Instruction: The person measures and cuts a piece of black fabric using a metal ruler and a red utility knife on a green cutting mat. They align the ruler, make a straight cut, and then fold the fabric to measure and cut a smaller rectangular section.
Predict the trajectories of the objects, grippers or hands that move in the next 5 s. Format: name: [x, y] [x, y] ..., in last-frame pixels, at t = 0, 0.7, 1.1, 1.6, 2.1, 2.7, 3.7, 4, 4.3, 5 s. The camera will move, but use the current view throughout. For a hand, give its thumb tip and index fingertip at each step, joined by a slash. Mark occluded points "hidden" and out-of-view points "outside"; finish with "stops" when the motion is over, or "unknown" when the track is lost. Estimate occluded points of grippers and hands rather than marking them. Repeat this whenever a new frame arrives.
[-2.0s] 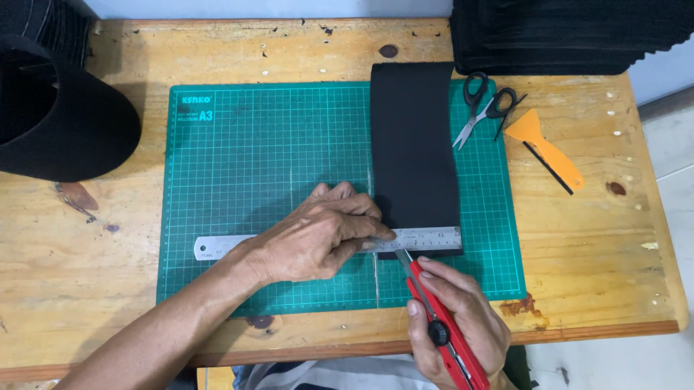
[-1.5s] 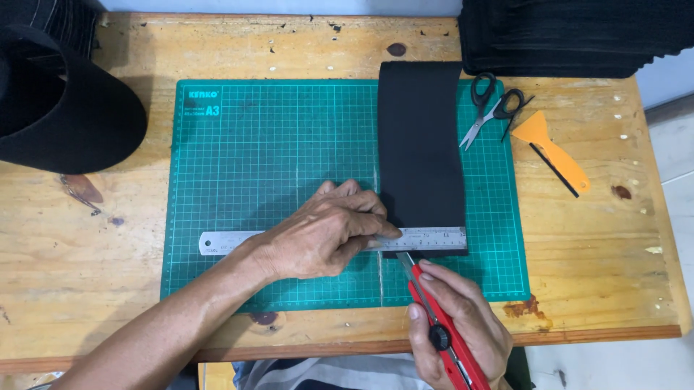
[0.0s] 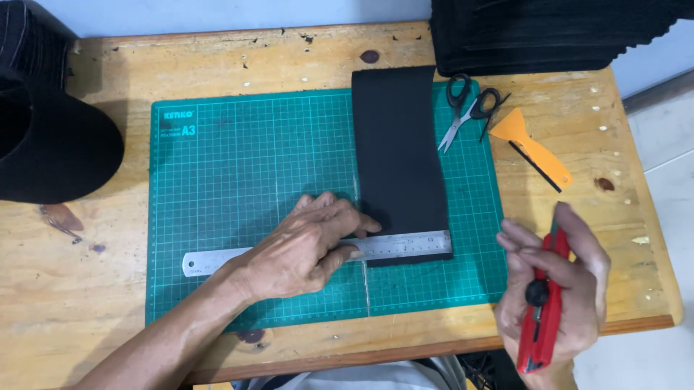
red utility knife: [543, 298] [480, 278] [476, 278] [485, 279] [473, 278] [479, 280] [559, 301] [505, 293] [491, 289] [489, 293]
left hand: [358, 250]/[375, 235] [343, 245]/[383, 250] [348, 245]/[384, 247] [349, 246]/[383, 249] [350, 245]/[382, 250] [363, 253]/[387, 248] [350, 245]/[388, 248] [348, 247]/[389, 246] [344, 248]/[392, 245] [352, 249]/[391, 245]
right hand: [519, 256]/[528, 253] [467, 241]/[476, 222] [462, 258]/[459, 239] [468, 254]/[462, 241] [456, 259]/[448, 239] [460, 241]/[474, 221] [536, 255]/[538, 231] [483, 260]/[490, 244] [476, 268]/[480, 246] [466, 267]/[474, 248]

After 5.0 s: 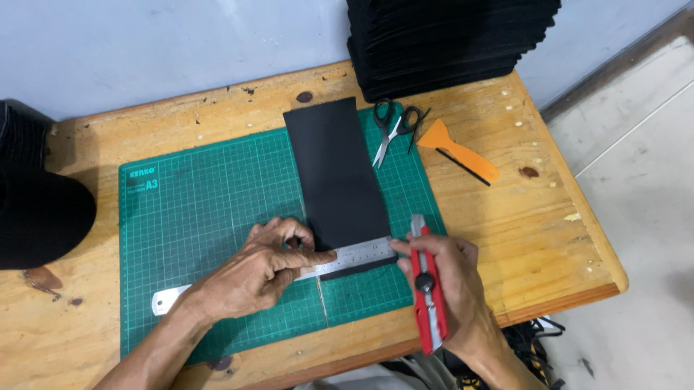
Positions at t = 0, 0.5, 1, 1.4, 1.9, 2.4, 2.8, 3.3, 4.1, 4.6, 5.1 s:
red utility knife: [427, 285] [491, 299] [326, 337] [307, 341] [299, 341] [301, 338] [296, 338] [285, 343] [270, 332] stops
right hand: [405, 264]/[408, 246] [482, 286]/[477, 241] [334, 308]/[337, 290] [327, 306]/[329, 289] [321, 306]/[323, 288] [320, 304]/[323, 286] [318, 305]/[321, 288] [315, 311]/[316, 295] [309, 302]/[312, 294] [313, 304]/[313, 296] [308, 302]/[313, 296]

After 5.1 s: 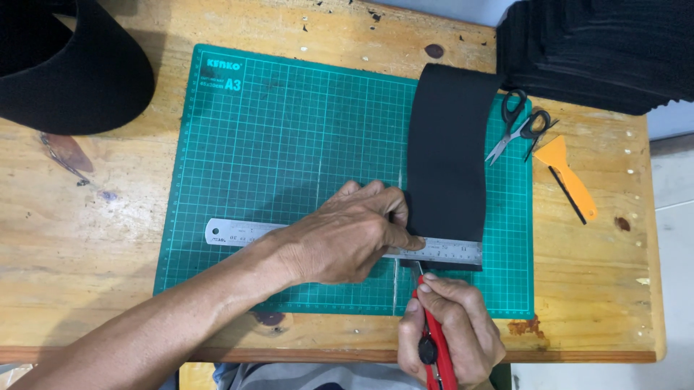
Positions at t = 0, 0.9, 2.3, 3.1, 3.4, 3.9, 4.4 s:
metal ruler: [345, 243] [347, 241] [345, 243] [349, 238] [346, 234] [342, 190] [325, 173]
red utility knife: [434, 341] [437, 346] [480, 336] [590, 269] stops
black rectangular fabric piece: [447, 167] [447, 167] [447, 167] [458, 173] [458, 173] [452, 178] [431, 201]
left hand: [390, 244]/[422, 245] [389, 242]/[422, 249] [403, 257]/[428, 248] [425, 261]/[419, 266] [426, 266]/[420, 271] [373, 245]/[375, 250] [319, 195]/[342, 195]
right hand: [415, 296]/[420, 291] [421, 299]/[421, 299] [449, 297]/[458, 286] [517, 257]/[515, 237] [461, 243]/[453, 226] [458, 159]/[456, 138] [543, 189]/[515, 171]

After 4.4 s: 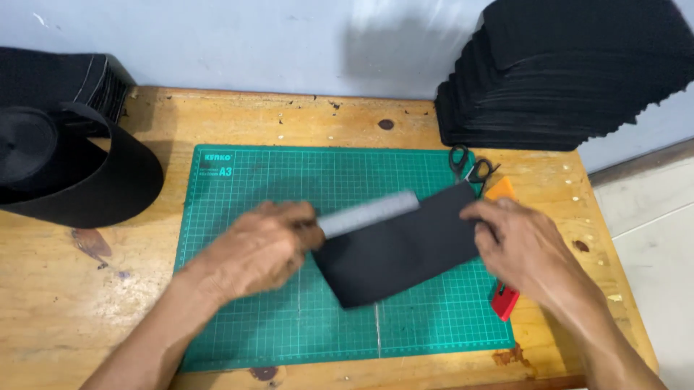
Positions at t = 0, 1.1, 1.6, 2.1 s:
metal ruler: [304, 233] [290, 205] [305, 195] [305, 195]
black rectangular fabric piece: [403, 247] [345, 257] [341, 262] [332, 267]
left hand: [295, 253]/[315, 251] [313, 194]/[297, 172] [315, 192]/[301, 175] [317, 192]/[303, 181]
right hand: [484, 225]/[462, 212] [385, 170]/[380, 161] [333, 147]/[335, 152] [487, 167]/[477, 161]

